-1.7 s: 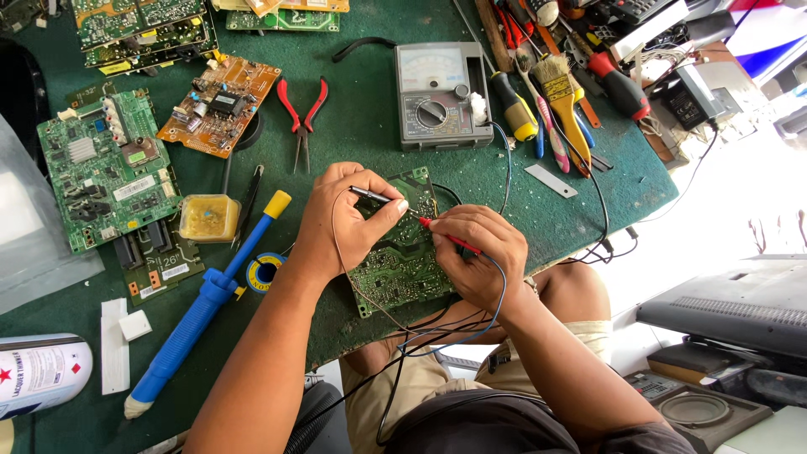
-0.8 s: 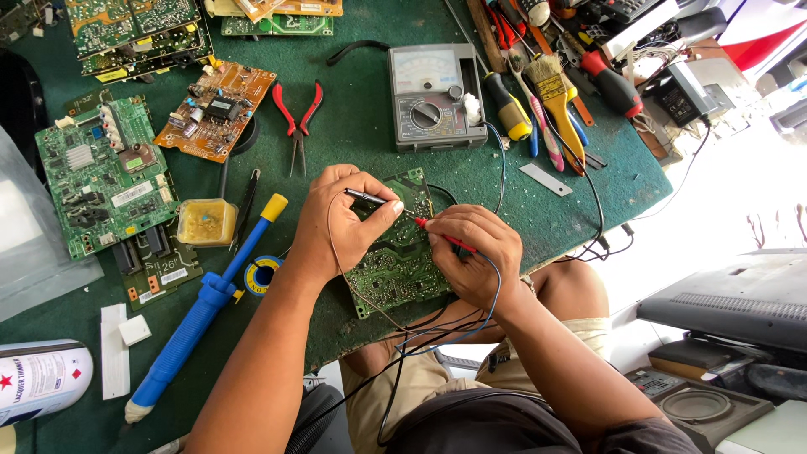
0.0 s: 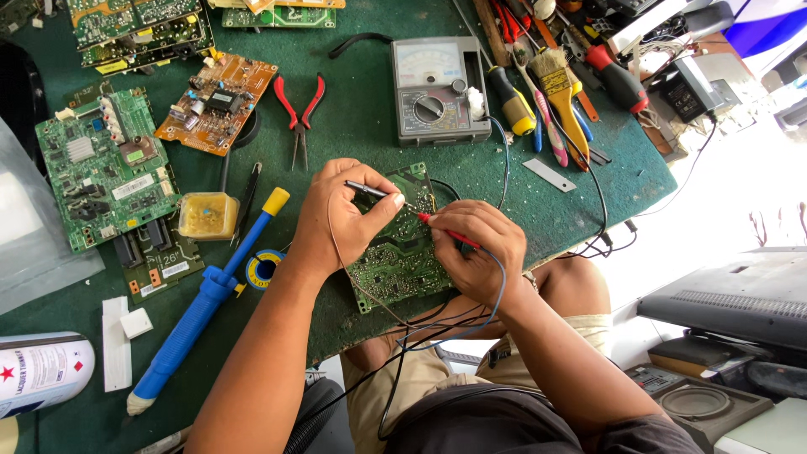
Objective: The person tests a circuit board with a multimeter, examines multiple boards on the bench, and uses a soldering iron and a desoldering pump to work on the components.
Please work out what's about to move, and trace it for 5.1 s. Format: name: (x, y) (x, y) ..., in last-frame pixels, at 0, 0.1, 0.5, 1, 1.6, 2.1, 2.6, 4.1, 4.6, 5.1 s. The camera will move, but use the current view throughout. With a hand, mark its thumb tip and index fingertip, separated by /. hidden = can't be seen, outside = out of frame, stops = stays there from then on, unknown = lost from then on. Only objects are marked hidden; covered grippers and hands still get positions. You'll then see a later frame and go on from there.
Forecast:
red multimeter probe: (451, 233) (454, 235) (456, 233) (456, 232) (454, 232) (454, 233) (454, 233) (455, 233) (503, 219) (365, 310)
left hand: (397, 202)/(391, 197) (395, 200)/(388, 194) (393, 201)/(387, 196) (393, 202)/(387, 196) (393, 204)/(387, 198) (393, 203)/(387, 197) (393, 202)/(388, 196) (394, 202)/(389, 197) (375, 205)/(390, 191) (350, 321)/(358, 301)
right hand: (435, 225)/(431, 224) (437, 225)/(434, 224) (439, 224)/(435, 223) (437, 223)/(435, 223) (438, 222)/(436, 224) (438, 223)/(435, 222) (438, 223)/(435, 222) (439, 223)/(437, 224) (483, 212)/(490, 209) (451, 152)/(444, 137)

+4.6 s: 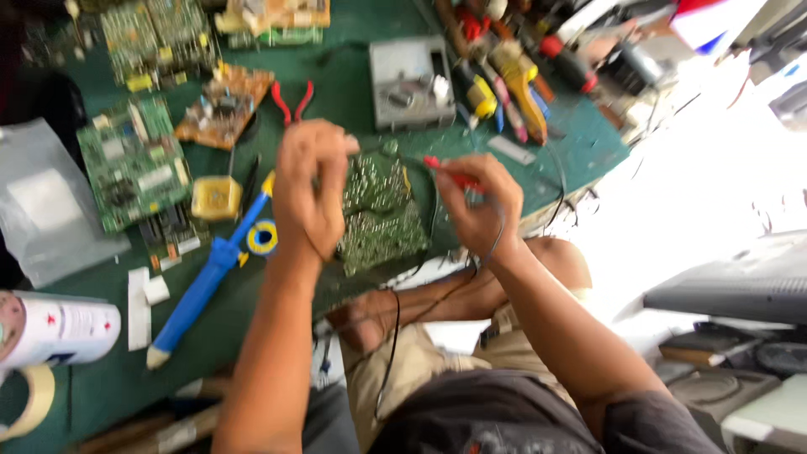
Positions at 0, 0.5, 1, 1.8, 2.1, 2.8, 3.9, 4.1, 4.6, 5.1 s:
red multimeter probe: (455, 175) (340, 253) (329, 258) (328, 248) (326, 246) (315, 251) (316, 247) (314, 251) (307, 243) (282, 252)
multimeter selector dial: (401, 98) (401, 98) (409, 101) (420, 106) (414, 107) (419, 113) (417, 112) (415, 117) (411, 107) (412, 106)
left hand: (338, 153)/(353, 148) (327, 260)/(334, 245) (320, 271)/(329, 253) (317, 264)/(324, 247) (314, 263)/(324, 246) (308, 265)/(320, 247) (316, 258)/(316, 245) (312, 258)/(317, 246) (305, 259)/(310, 245) (299, 256)/(297, 246)
right hand: (438, 171)/(444, 167) (415, 129)/(409, 118) (412, 108)/(435, 104) (407, 99)/(424, 101) (416, 109)/(409, 104) (413, 117)/(436, 110) (419, 112)/(435, 105) (412, 110)/(429, 109) (410, 100)/(419, 98) unknown

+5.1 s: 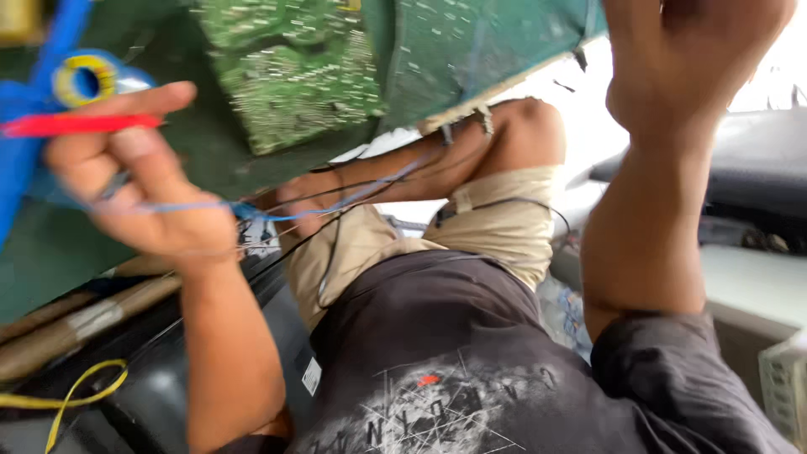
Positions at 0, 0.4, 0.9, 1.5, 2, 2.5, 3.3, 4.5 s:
red multimeter probe: (82, 125) (96, 144) (48, 185) (34, 207) (29, 189) (26, 191) (391, 262) (480, 108)
black multimeter probe: (113, 185) (110, 198) (99, 232) (92, 242) (81, 227) (78, 229) hidden (190, 253)
black power plug with cord: (445, 213) (450, 219) (550, 145) (557, 87) (539, 76) (546, 70) hidden hidden
left hand: (123, 134)/(121, 112) (109, 155)/(120, 128) (83, 195)/(87, 147) (75, 213)/(74, 175) (58, 194)/(76, 161) (62, 199)/(76, 163) (389, 272)/(389, 260) (218, 238)/(202, 230)

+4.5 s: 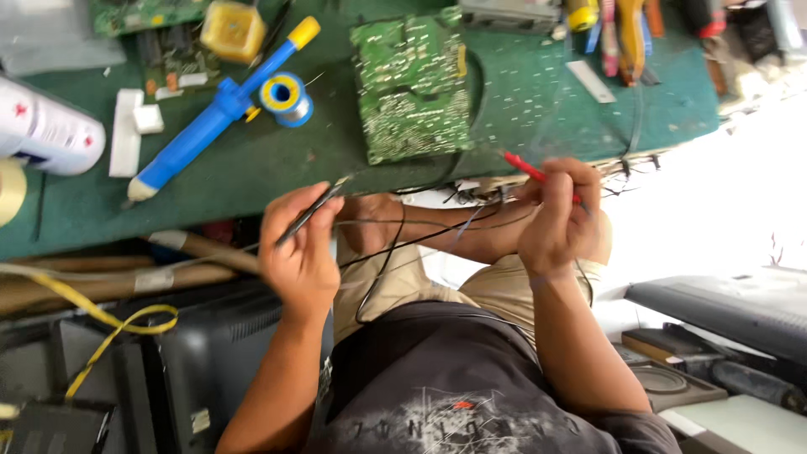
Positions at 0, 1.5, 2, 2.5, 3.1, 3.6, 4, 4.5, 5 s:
red multimeter probe: (540, 175) (425, 190) (423, 188) (413, 173) (397, 159) stops
black multimeter probe: (310, 211) (328, 166) stops
left hand: (332, 207)/(324, 199) (350, 160)/(347, 155) stops
right hand: (563, 174)/(548, 168) (409, 187)/(409, 182) (408, 184)/(407, 178) (401, 168)/(400, 160) (389, 156)/(383, 142) (385, 154)/(378, 138) (389, 157)/(382, 138) (394, 159)/(390, 140) (391, 155)/(383, 139)

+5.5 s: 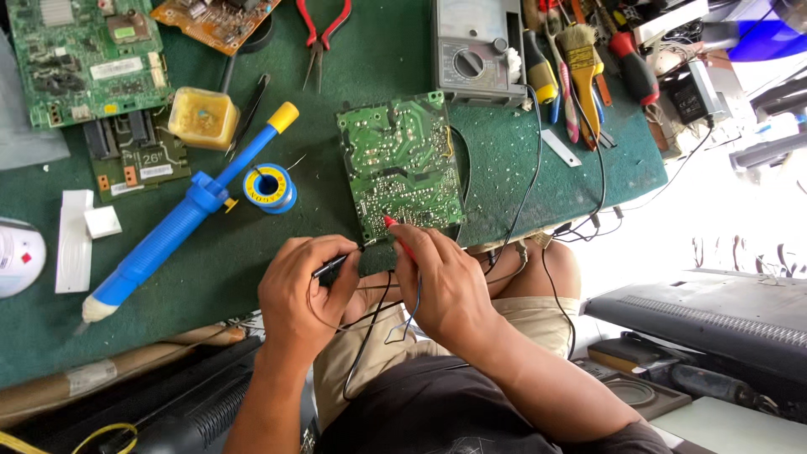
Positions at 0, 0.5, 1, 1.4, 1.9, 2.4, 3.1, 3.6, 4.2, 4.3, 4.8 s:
red multimeter probe: (401, 238) (400, 240) (395, 237) (395, 236) (392, 235) (389, 233) (387, 229) (421, 232) (396, 229) stops
right hand: (394, 247)/(388, 228) (392, 246)/(383, 230) (387, 238)/(378, 225) (386, 238)/(376, 225) (383, 243)/(375, 228) (383, 237)/(374, 224) (385, 240)/(375, 227) (411, 230)/(407, 219) (385, 223)/(376, 217) stops

